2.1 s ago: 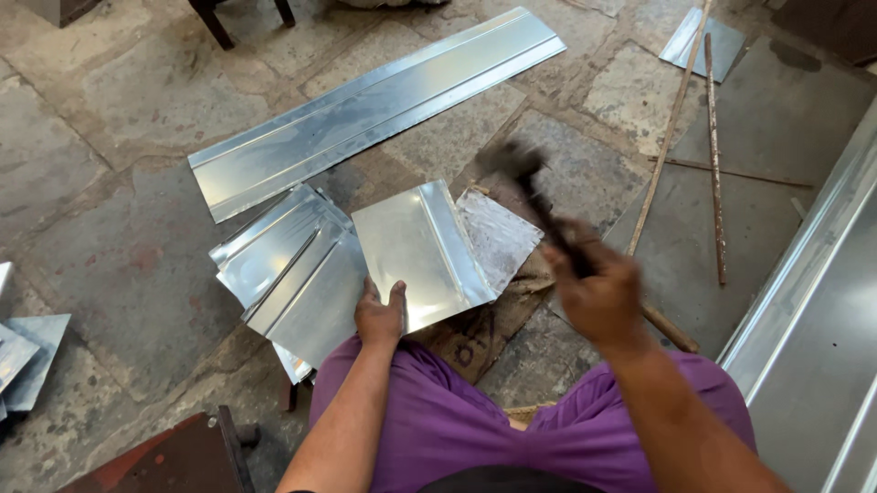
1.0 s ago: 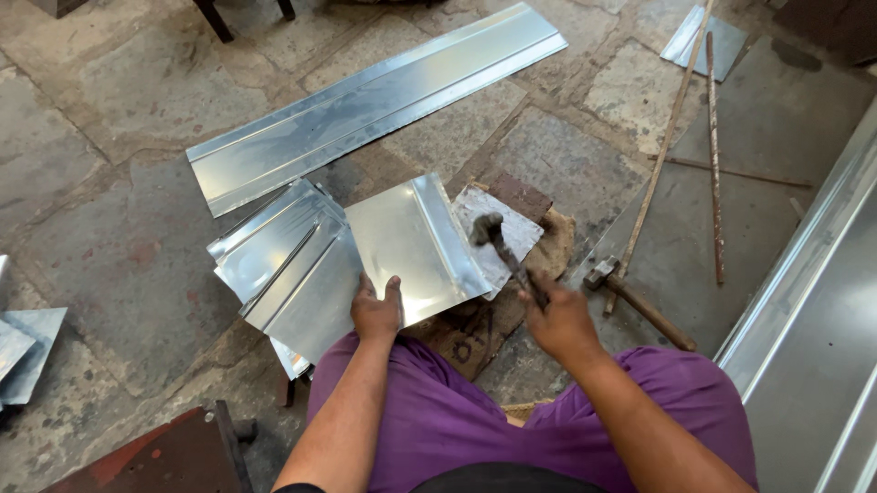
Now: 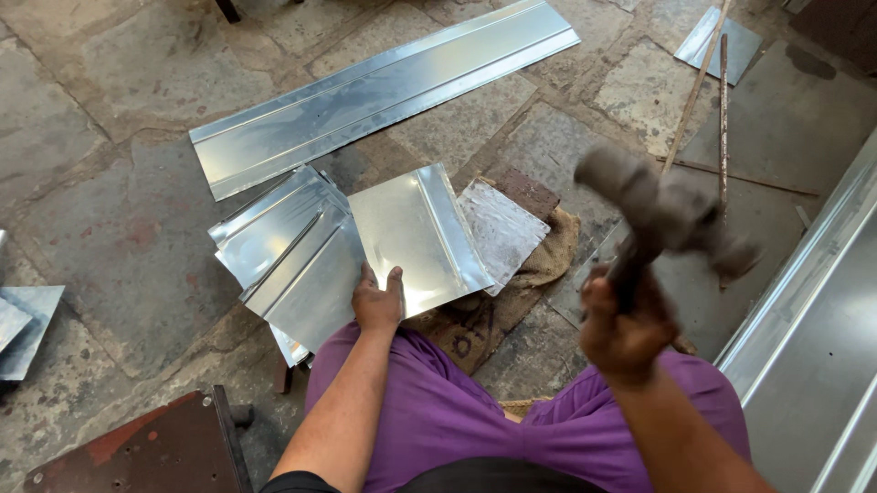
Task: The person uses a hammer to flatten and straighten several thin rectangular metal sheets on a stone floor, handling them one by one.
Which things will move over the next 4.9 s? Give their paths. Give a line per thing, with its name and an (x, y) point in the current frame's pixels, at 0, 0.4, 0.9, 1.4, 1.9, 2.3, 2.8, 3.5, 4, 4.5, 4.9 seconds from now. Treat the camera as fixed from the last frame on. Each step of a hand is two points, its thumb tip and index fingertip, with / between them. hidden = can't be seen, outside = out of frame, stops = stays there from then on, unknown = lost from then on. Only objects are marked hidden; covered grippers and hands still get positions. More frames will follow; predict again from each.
ball-peen hammer: (644, 244) (549, 238) (522, 262) (523, 279) (533, 272) (509, 279) (515, 269) (526, 264) (667, 169) (511, 237) (715, 159)
small ridged metal sheet: (419, 241) (417, 238) (416, 238) (413, 235) (416, 238) (422, 238) (420, 236) (424, 242) (454, 272) stops
left hand: (399, 268)/(363, 260) (397, 266)/(361, 259) (398, 265)/(361, 255) (395, 265)/(360, 254) (397, 266)/(361, 259) (399, 264)/(363, 259) (401, 264)/(366, 257) (402, 267)/(367, 259) (423, 287)/(392, 267) (428, 291)/(396, 271) (430, 290)/(399, 271)
right hand: (591, 286)/(601, 255) (560, 286)/(566, 265) (536, 300)/(541, 281) (540, 315)/(544, 294) (543, 311)/(550, 290) (523, 305)/(530, 280) (528, 296)/(532, 271) (529, 293)/(536, 268) (646, 237)/(652, 227) (530, 255)/(537, 229) (623, 228)/(638, 198)

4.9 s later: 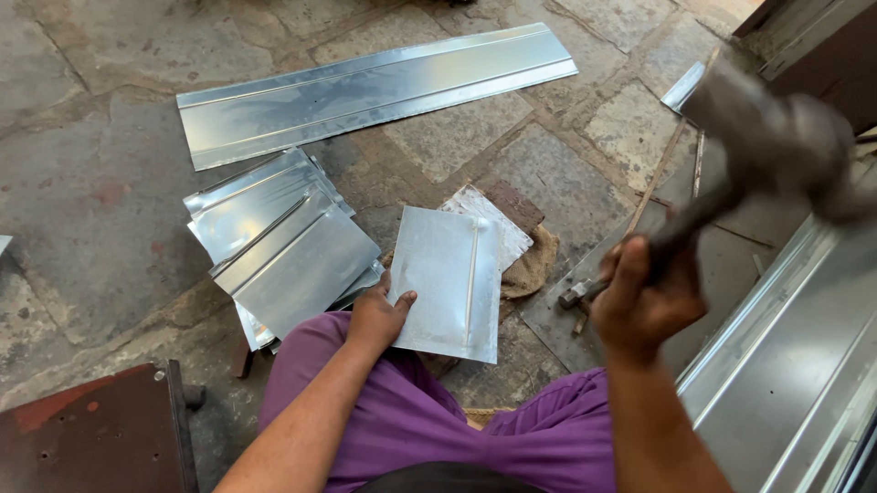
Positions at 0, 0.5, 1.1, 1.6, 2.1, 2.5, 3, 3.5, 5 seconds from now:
ball-peen hammer: (713, 203) (634, 170) (583, 188) (530, 232) (509, 269) (690, 245) (671, 193) (557, 236) (502, 303)
small ridged metal sheet: (445, 283) (452, 278) (452, 275) (449, 268) (453, 263) (450, 262) (450, 255) (445, 254) (440, 241)
left hand: (414, 294)/(385, 271) (419, 291)/(394, 267) (420, 287)/(399, 267) (417, 281)/(395, 279) (418, 278)/(395, 281) (416, 274)/(397, 282) (412, 270)/(396, 280) (408, 266)/(392, 277) (398, 255)/(387, 269)
right hand: (622, 254)/(638, 228) (601, 242)/(612, 224) (575, 256)/(588, 231) (536, 274)/(544, 255) (514, 295)/(525, 277) (596, 276)/(605, 261) (610, 272)/(623, 248) (560, 290)/(571, 264) (520, 327)/(528, 302)

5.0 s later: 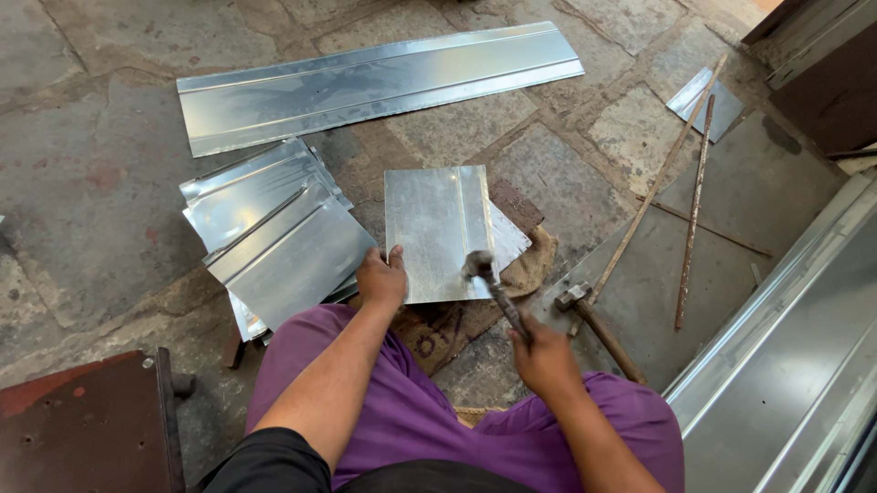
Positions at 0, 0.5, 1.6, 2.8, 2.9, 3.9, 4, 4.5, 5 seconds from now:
ball-peen hammer: (500, 297) (513, 304) (563, 351) (752, 266) (586, 211) (577, 212) (607, 209) (554, 198) (520, 228)
small ridged metal sheet: (440, 234) (437, 238) (425, 258) (454, 268) (455, 268) (452, 260) stops
left hand: (397, 247)/(386, 261) (398, 248)/(383, 260) (384, 251)/(352, 249) (425, 283)/(396, 253) (426, 282)/(398, 250) (423, 274)/(398, 244) (423, 274)/(398, 245) (422, 271)/(398, 242) (421, 265)/(400, 239)
right hand: (518, 321)/(527, 297) (523, 337)/(531, 317) (554, 341)/(558, 354) (693, 251)/(719, 240) (562, 248)/(581, 222) (562, 264)/(581, 240) (580, 266)/(596, 246) (555, 254)/(568, 236) (530, 269)/(544, 241)

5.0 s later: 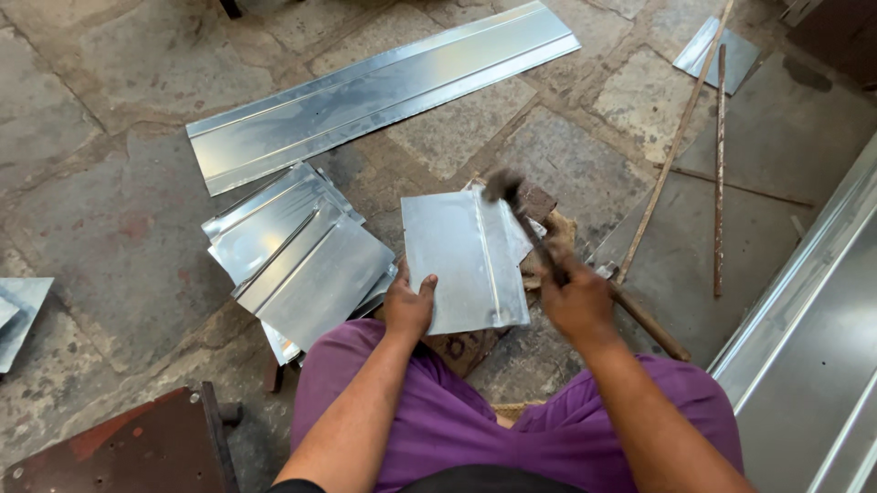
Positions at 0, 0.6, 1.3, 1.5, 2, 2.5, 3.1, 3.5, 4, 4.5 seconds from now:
ball-peen hammer: (526, 226) (527, 240) (558, 210) (619, 243) (630, 199) (577, 218) (572, 242) (523, 261) (556, 255) (539, 280)
small ridged metal sheet: (462, 262) (462, 257) (459, 251) (457, 251) (457, 245) (453, 241) (446, 237) (440, 233) (437, 233) (434, 230)
left hand: (434, 274)/(411, 251) (432, 272)/(415, 256) (427, 267)/(413, 258) (426, 267)/(413, 257) (423, 262)/(409, 261) (418, 258)/(405, 260) (411, 256)/(397, 261) (406, 256)/(392, 260) stops
right hand: (541, 267)/(553, 236) (541, 281)/(550, 254) (563, 270)/(572, 247) (579, 284)/(586, 266) (598, 268)/(607, 254) (578, 283)/(586, 263) (566, 301)/(573, 278) (545, 309)/(551, 285) (564, 301)/(574, 277) (558, 321)/(567, 297)

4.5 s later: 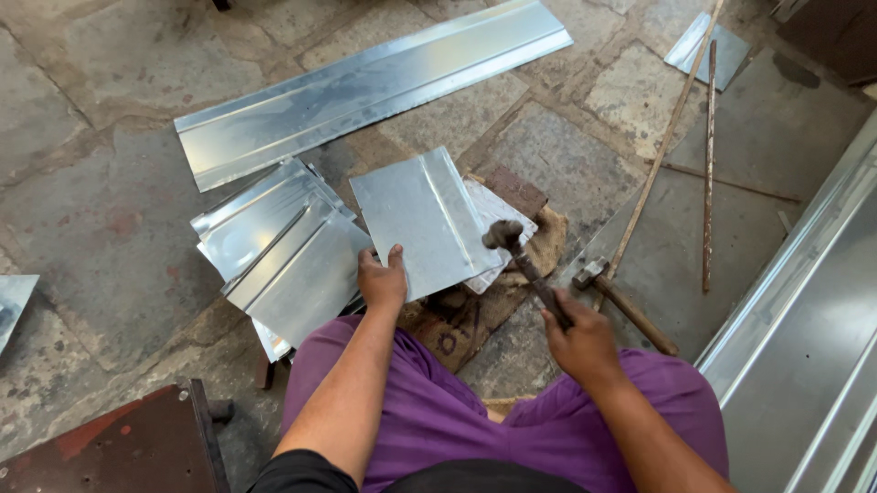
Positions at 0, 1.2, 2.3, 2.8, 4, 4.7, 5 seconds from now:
ball-peen hammer: (529, 270) (511, 273) (502, 278) (521, 299) stops
small ridged metal sheet: (425, 223) outside outside outside outside hidden hidden
small ridged metal sheet: (300, 274) (300, 274) (300, 274) (310, 271) (334, 268) (501, 344) outside
left hand: (396, 247)/(377, 253) outside (314, 310)/(303, 321) (306, 295)/(303, 308) (287, 264)/(284, 266) (283, 223)/(282, 221) (304, 341)/(310, 325)
right hand: (547, 310)/(557, 287) (529, 297)/(536, 260) (533, 304)/(537, 277) (533, 313)/(540, 288) (533, 307)/(542, 280) (577, 325)/(580, 293) (673, 345)/(629, 311)

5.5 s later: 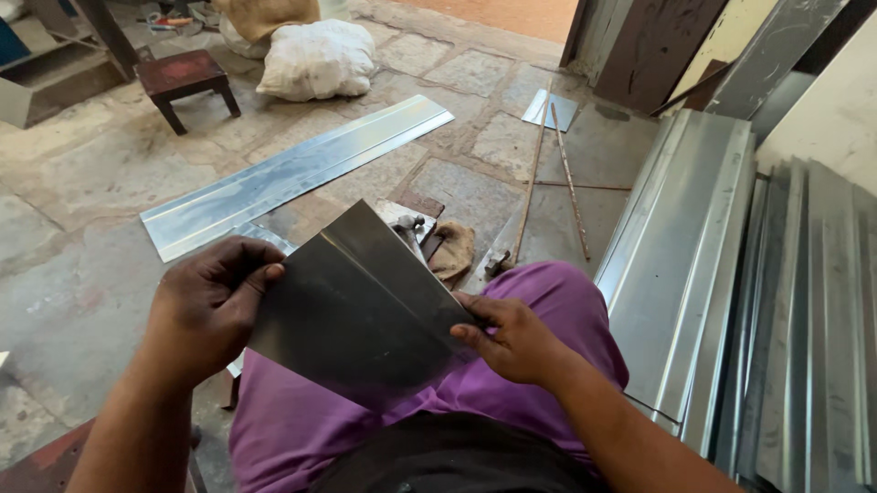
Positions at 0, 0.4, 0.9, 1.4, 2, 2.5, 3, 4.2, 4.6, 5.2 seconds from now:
ball-peen hammer: (414, 242) (423, 257) (432, 271) (439, 284) (495, 162) (418, 239) (477, 165) (496, 135) (428, 200) (426, 226)
small ridged metal sheet: (359, 307) (395, 288) (404, 273) (357, 278) (370, 283) (377, 284) (372, 283) (372, 280) stops
left hand: (280, 267)/(285, 260) (277, 220)/(252, 206) (355, 287)/(343, 287) (327, 284)/(308, 280) (349, 290)/(313, 270) (356, 289)/(323, 269) (351, 289)/(319, 271) (348, 282)/(320, 269) (345, 282)/(318, 269) (342, 278)/(318, 267)
right hand: (457, 332)/(449, 298) (477, 318)/(471, 318) (455, 289)/(450, 288) (446, 295)/(448, 296) (487, 223)/(498, 204) (432, 261)/(436, 241) (439, 209)/(444, 208) (460, 194)/(468, 183) (440, 240)/(450, 222) (435, 255)/(444, 238)

